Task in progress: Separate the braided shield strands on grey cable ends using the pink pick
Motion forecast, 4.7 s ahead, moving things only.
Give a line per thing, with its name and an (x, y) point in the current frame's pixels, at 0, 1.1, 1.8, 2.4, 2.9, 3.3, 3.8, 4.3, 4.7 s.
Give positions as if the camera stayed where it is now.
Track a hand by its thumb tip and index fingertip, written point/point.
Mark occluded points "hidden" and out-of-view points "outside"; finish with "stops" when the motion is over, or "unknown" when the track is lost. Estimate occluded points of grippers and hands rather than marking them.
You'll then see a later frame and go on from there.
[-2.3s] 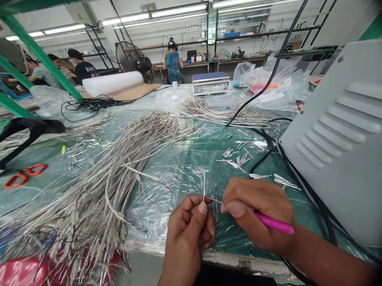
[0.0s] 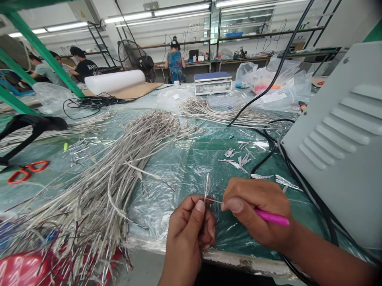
pink-handled pick: (258, 213) (263, 218) (262, 216) (267, 210) (261, 217) (261, 218) (258, 224) (251, 200) (263, 189)
grey braided-shield cable: (205, 201) (206, 202) (207, 202) (209, 202) (208, 203) (208, 203) (208, 204) (205, 208) (201, 209)
right hand: (226, 198)/(224, 216) (229, 203)/(231, 222) (229, 199)/(229, 217) (235, 193)/(232, 211) (227, 204)/(231, 221) (228, 205)/(232, 223) (226, 208)/(237, 228) (224, 180)/(241, 204) (237, 168)/(234, 186)

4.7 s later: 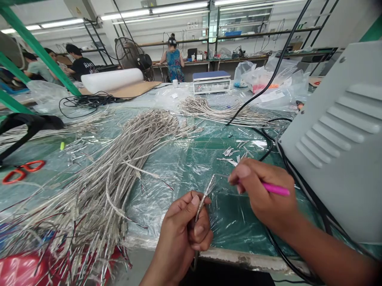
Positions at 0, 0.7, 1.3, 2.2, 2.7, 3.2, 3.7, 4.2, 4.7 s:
pink-handled pick: (261, 187) (260, 210) (253, 202) (271, 204) (264, 200) (269, 190) (266, 187) (252, 196) (244, 193)
grey braided-shield cable: (201, 207) (201, 207) (205, 212) (205, 203) (205, 203) (208, 203) (206, 206) (211, 203) (220, 208)
left hand: (198, 195)/(208, 204) (199, 194)/(205, 206) (204, 196)/(207, 212) (204, 197)/(211, 206) (204, 197)/(213, 207) (207, 198)/(215, 208) (204, 198)/(215, 210) (211, 198)/(216, 209) (221, 205)/(221, 221)
right hand: (236, 166)/(233, 184) (233, 199)/(232, 218) (224, 188)/(227, 210) (260, 192)/(239, 212) (265, 189)/(247, 218) (253, 170)/(242, 198) (250, 168)/(238, 186) (220, 189)/(213, 185) (218, 194)/(214, 194)

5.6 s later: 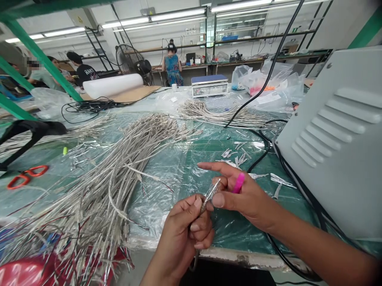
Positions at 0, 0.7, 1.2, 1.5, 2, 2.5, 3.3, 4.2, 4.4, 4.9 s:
pink-handled pick: (238, 187) (234, 186) (232, 187) (230, 186) (235, 184) (241, 177) (226, 190) (236, 201) (234, 207) (258, 173)
grey braided-shield cable: (204, 206) (202, 208) (197, 208) (195, 207) (188, 197) (201, 198) (195, 201) (203, 200) (208, 201) (205, 207)
left hand: (201, 198)/(210, 210) (201, 200)/(208, 211) (197, 200)/(204, 211) (195, 200)/(200, 210) (189, 194)/(192, 200) (201, 200)/(213, 210) (190, 193)/(205, 207) (206, 200)/(212, 198) (215, 201)/(214, 203) (211, 205)/(206, 206)
right hand: (209, 197)/(198, 165) (204, 206)/(203, 201) (202, 201)/(201, 201) (204, 197)/(206, 202) (208, 187)/(209, 193) (215, 174)/(210, 164) (203, 191)/(203, 200) (215, 191)/(211, 197) (214, 198)/(210, 202) (237, 167)/(224, 177)

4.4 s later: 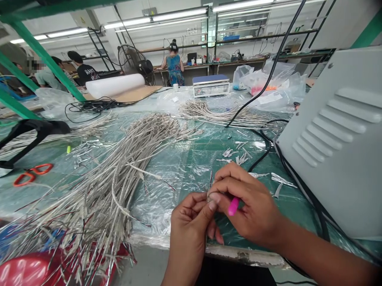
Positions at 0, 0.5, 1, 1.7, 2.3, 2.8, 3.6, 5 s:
pink-handled pick: (235, 204) (258, 171) (230, 194) (214, 218) (229, 187) (221, 188) (210, 186) (220, 195)
grey braided-shield cable: (209, 199) (206, 204) (203, 202) (192, 200) (202, 196) (203, 194) (197, 190) (191, 201)
left hand: (215, 199)/(214, 201) (211, 203)/(207, 204) (208, 203)/(206, 205) (191, 198)/(195, 211) (201, 200)/(204, 203) (206, 200)/(205, 200) (195, 189)/(197, 182) (189, 195)/(194, 201)
right hand: (215, 196)/(210, 200) (237, 166)/(225, 175) (204, 203)/(205, 204) (205, 209)/(201, 214) (208, 188)/(205, 190) (206, 191)/(212, 199) (204, 192)/(204, 179) (206, 197)/(217, 206)

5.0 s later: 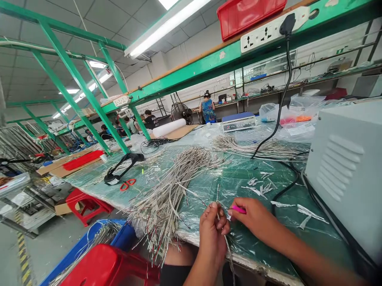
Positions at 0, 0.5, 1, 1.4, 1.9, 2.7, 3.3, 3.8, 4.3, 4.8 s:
pink-handled pick: (240, 210) (243, 201) (249, 193) (254, 201) (245, 204) (243, 204) (245, 205) (245, 205) (245, 199) (244, 208)
grey braided-shield cable: (218, 209) (220, 199) (216, 203) (217, 202) (219, 201) (220, 202) (220, 202) (224, 204) (224, 209) (229, 211)
left hand: (216, 202)/(220, 209) (221, 199)/(221, 203) (214, 199)/(224, 206) (220, 202)/(220, 204) (219, 201)/(226, 205) (219, 201)/(224, 209) (219, 201)/(225, 210) (223, 204)/(228, 213) (229, 208)/(224, 211) (231, 215)/(229, 213)
right hand: (230, 209)/(238, 218) (231, 202)/(235, 206) (237, 193)/(246, 211) (241, 196)/(236, 202) (234, 203)/(224, 198) (232, 203)/(223, 199) (231, 203)/(223, 203) (230, 200)/(228, 210) (234, 193)/(232, 196) (228, 204)/(235, 214)

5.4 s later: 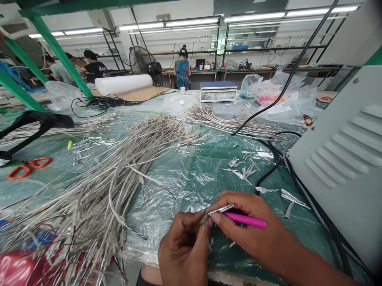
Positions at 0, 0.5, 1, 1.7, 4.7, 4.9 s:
pink-handled pick: (234, 217) (235, 214) (255, 192) (240, 221) (253, 172) (251, 171)
right hand: (216, 215)/(211, 225) (218, 209)/(212, 218) (229, 186)/(224, 190) (220, 213)/(214, 215) (238, 171)/(238, 162) (238, 170)/(237, 161)

